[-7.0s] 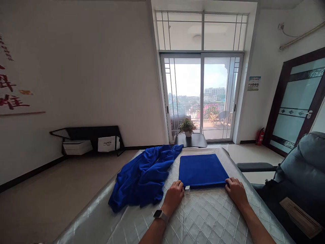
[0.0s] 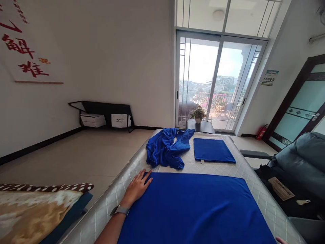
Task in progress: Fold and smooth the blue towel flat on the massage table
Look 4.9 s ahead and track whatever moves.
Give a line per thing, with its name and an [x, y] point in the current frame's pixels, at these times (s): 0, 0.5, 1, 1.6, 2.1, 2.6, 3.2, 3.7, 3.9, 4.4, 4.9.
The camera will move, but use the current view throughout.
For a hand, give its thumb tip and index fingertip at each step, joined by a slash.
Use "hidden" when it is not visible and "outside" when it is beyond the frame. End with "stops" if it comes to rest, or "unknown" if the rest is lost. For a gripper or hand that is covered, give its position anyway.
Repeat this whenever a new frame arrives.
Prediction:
large blue towel: [193, 206] [194, 207] [193, 207] [193, 203] [193, 204] [189, 201] [192, 200] [193, 196] [193, 196] [192, 196] [191, 199]
left hand: [150, 180]/[150, 171] [151, 179]/[150, 171] [151, 180]/[151, 171] [151, 179]/[151, 171] [151, 179]/[151, 171] [139, 175]/[144, 171] stops

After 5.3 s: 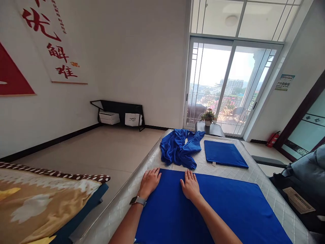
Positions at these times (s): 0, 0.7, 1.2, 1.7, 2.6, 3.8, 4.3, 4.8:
left hand: [160, 174]/[161, 169] [164, 176]/[165, 169] [164, 176]/[164, 169] [164, 176]/[164, 169] [161, 178]/[166, 170] [164, 176]/[164, 169] [165, 175]/[163, 169] [167, 178]/[167, 171]
right hand: [181, 179]/[186, 171] [213, 184]/[215, 176] [245, 189]/[245, 182] [251, 189]/[250, 182] [163, 184]/[167, 173] [232, 188]/[234, 180] [252, 190]/[254, 185] [190, 193]/[194, 182]

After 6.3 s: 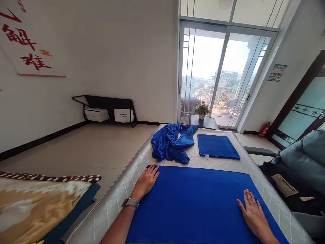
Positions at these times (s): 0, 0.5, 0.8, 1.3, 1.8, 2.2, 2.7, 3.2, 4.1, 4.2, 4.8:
right hand: [239, 205]/[243, 193] [236, 201]/[238, 190] [179, 206]/[184, 186] [158, 231]/[164, 201] [212, 213]/[218, 197] [250, 216]/[252, 203] [252, 214]/[257, 204] [179, 193]/[181, 182] [201, 179]/[205, 170] [213, 180]/[215, 171] [243, 182]/[245, 175]

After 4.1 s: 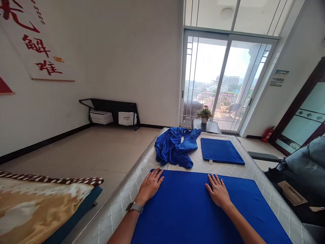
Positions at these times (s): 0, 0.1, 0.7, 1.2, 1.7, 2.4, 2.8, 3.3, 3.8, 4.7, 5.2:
right hand: [206, 185]/[209, 176] [218, 186]/[220, 176] [249, 188]/[250, 181] [205, 199]/[206, 185] [237, 205]/[242, 193] [227, 196]/[227, 184] [193, 187]/[195, 176] [223, 186]/[225, 178] [244, 186]/[245, 180] [153, 220]/[160, 197] [200, 215]/[203, 198]

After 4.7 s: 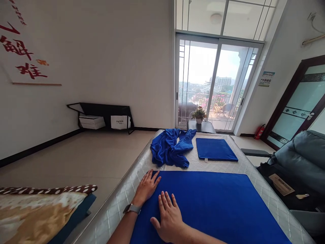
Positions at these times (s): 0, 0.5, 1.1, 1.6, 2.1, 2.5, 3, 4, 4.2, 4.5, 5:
right hand: [151, 218]/[158, 196] [197, 210]/[199, 194] [255, 216]/[254, 204] [212, 198]/[212, 186] [170, 186]/[174, 175] [190, 183]/[193, 173] [238, 183]/[239, 176] [215, 177]/[215, 170] [187, 186]/[187, 177] [161, 187]/[164, 176] [181, 183]/[183, 172]

